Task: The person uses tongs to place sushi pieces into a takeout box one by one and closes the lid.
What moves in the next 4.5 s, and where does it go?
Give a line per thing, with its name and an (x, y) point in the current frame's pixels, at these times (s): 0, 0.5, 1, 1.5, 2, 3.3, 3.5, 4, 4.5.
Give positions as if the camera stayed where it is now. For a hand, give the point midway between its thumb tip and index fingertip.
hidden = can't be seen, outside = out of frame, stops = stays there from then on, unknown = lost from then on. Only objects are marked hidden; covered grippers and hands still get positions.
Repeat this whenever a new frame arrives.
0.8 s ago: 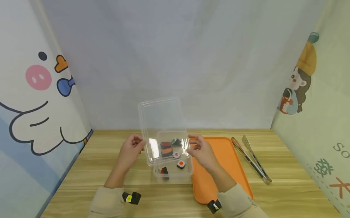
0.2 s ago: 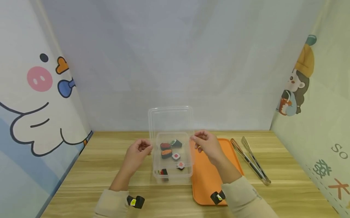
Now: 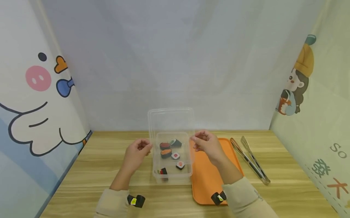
clear plastic lid: (171, 141) (173, 138) (177, 141) (177, 146) (174, 154) stops
left hand: (152, 143) (153, 141) (153, 143) (157, 142) (158, 148) (160, 154) (160, 155) (162, 145) (161, 142)
right hand: (190, 136) (194, 136) (196, 138) (193, 137) (185, 145) (181, 152) (181, 152) (181, 143) (181, 140)

